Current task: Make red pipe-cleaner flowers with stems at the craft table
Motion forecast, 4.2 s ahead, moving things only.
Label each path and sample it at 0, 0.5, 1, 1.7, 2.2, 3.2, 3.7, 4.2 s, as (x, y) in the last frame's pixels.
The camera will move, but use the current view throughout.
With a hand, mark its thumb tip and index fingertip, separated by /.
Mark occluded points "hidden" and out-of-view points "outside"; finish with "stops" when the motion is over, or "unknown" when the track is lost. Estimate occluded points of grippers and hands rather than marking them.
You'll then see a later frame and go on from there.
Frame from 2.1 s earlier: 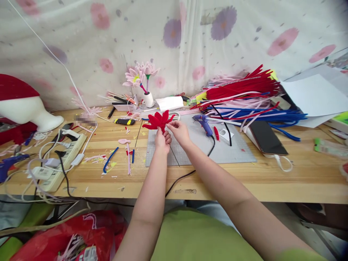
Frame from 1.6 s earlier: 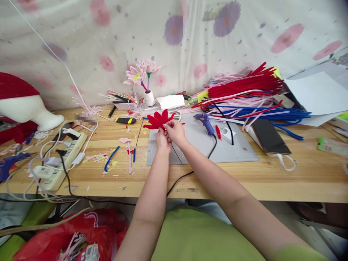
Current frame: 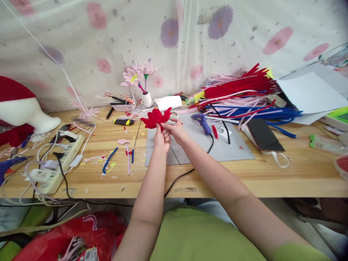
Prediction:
red pipe-cleaner flower with wire stem: (157, 118) (157, 118) (157, 119) (158, 119) (160, 117) (154, 119) (147, 118) (145, 117)
left hand: (158, 121)/(164, 127) (158, 121)/(164, 128) (158, 121)/(165, 129) (158, 123)/(164, 129) (159, 122)/(163, 127) (152, 125)/(159, 125) (148, 124)/(154, 123) (145, 121)/(145, 124)

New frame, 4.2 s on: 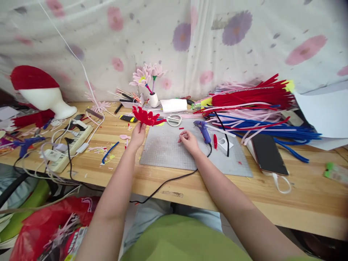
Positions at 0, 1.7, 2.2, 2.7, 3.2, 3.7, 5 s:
red pipe-cleaner flower with wire stem: (146, 117) hidden (166, 126) (161, 134) (165, 134) (169, 128) (170, 123)
right hand: (180, 136)/(180, 136) (169, 136)/(171, 139) (177, 123)/(172, 119) (168, 129)/(172, 117) (161, 134)/(178, 115) (166, 127)/(180, 113) unknown

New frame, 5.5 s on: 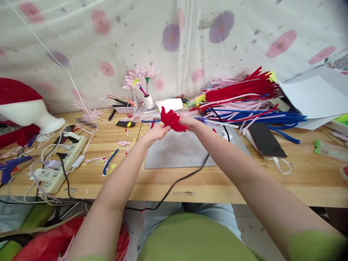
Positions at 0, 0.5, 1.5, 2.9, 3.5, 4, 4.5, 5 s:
red pipe-cleaner flower with wire stem: (171, 120) (167, 118) hidden (163, 128) (162, 122) (161, 123) (160, 122) (159, 121)

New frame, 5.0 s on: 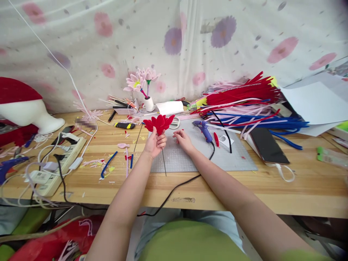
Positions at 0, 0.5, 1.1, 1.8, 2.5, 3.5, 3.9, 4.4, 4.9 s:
red pipe-cleaner flower with wire stem: (159, 124) (152, 128) (156, 129) (157, 125) (154, 124) (153, 127) (155, 125) (157, 124) (158, 126)
left hand: (157, 127)/(164, 130) (151, 132)/(158, 131) (162, 135)/(162, 135) (161, 129)/(164, 132) (155, 129)/(160, 130) (155, 129)/(159, 132) (156, 130)/(158, 133) (162, 129)/(161, 132) (160, 130)/(163, 132)
right hand: (174, 134)/(174, 134) (174, 137)/(174, 136) (169, 139)/(169, 140) (163, 144)/(167, 144) (163, 143)/(164, 143) (164, 144)/(165, 143) (164, 144)/(166, 143) (164, 144)/(168, 143) (166, 144)/(169, 143)

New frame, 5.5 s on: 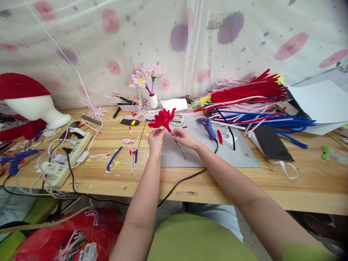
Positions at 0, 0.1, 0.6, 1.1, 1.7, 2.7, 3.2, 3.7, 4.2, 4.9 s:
red pipe-cleaner flower with wire stem: (163, 120) (162, 120) (161, 120) (167, 107) (143, 116) (140, 117) (145, 115) (152, 120) (150, 118) (148, 118)
black pipe cleaner: (229, 127) (229, 127) (229, 127) (229, 127) (229, 127) (229, 127) (229, 127) (229, 127) (228, 128) (216, 109)
left hand: (166, 129)/(163, 130) (164, 127)/(162, 129) (162, 127)/(161, 128) (154, 133)/(154, 137) (154, 122)/(154, 121) (149, 126)/(147, 129) (153, 122)/(152, 126) (156, 126)/(156, 130) (157, 129)/(155, 129) (155, 125)/(154, 129)
right hand: (172, 138)/(173, 137) (171, 138)/(173, 138) (171, 137)/(173, 137) (171, 127)/(173, 125) (155, 129)/(157, 129) (176, 136)/(178, 139) (177, 132)/(176, 135) (214, 111)/(219, 112) (215, 122)/(218, 121) (212, 111)/(215, 114)

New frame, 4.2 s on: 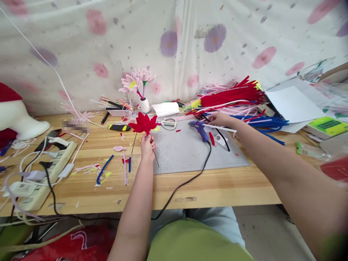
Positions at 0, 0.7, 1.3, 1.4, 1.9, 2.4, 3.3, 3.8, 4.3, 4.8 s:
red pipe-cleaner flower with wire stem: (144, 124) (141, 124) (143, 121) (137, 123) (133, 123) (137, 121) (135, 127) (137, 126) (132, 124) (114, 126)
black pipe cleaner: (219, 130) (208, 113) (164, 126) (162, 135) (163, 150) (165, 152) (171, 151) (172, 152) (166, 151) (158, 146)
left hand: (151, 134)/(149, 135) (149, 131)/(148, 134) (154, 126)/(153, 127) (150, 127)/(149, 128) (143, 132)/(142, 132) (145, 130)/(147, 130) (147, 132)/(148, 132) (149, 132)/(151, 133) (142, 130)/(145, 130) (127, 129)/(129, 129)
right hand: (207, 125)/(209, 124) (205, 115)/(207, 117) (169, 127)/(168, 126) (167, 137)/(164, 136) (166, 154)/(164, 154) (155, 144)/(155, 146) (155, 142)/(153, 138) (156, 143)/(154, 138) (155, 145)/(156, 144) (163, 149)/(164, 150)

